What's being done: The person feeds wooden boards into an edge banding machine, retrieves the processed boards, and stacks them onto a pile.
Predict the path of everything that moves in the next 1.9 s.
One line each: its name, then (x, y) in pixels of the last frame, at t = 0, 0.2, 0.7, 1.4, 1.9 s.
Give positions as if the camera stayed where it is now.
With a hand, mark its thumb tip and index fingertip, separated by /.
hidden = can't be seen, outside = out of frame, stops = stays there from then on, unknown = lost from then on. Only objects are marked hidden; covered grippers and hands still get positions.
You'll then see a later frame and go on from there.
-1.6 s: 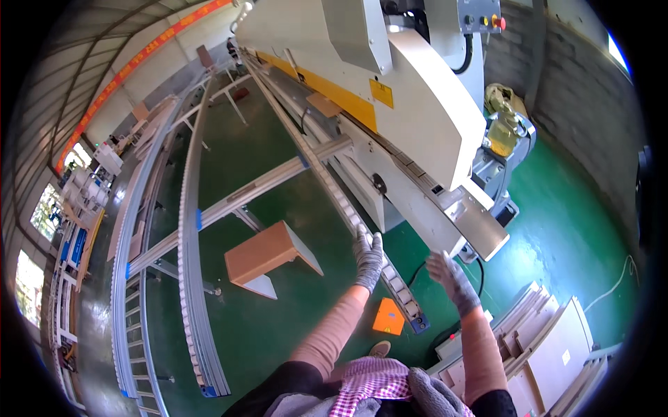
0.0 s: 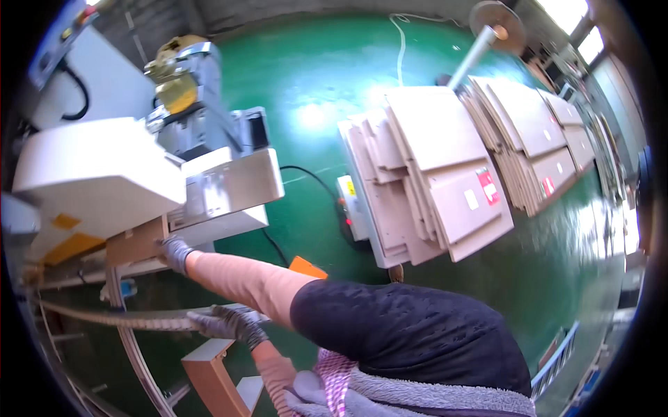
small wooden board: (137, 242) (166, 239) (425, 168) (427, 116) (426, 122)
left hand: (210, 303)/(191, 309) (202, 315)/(183, 321) (341, 198)/(341, 196) (398, 163)/(391, 156) (315, 331)/(301, 324)
right hand: (159, 231)/(158, 234) (179, 242)/(180, 243) (450, 178)/(440, 181) (438, 144)/(443, 127) (410, 152)/(407, 139)

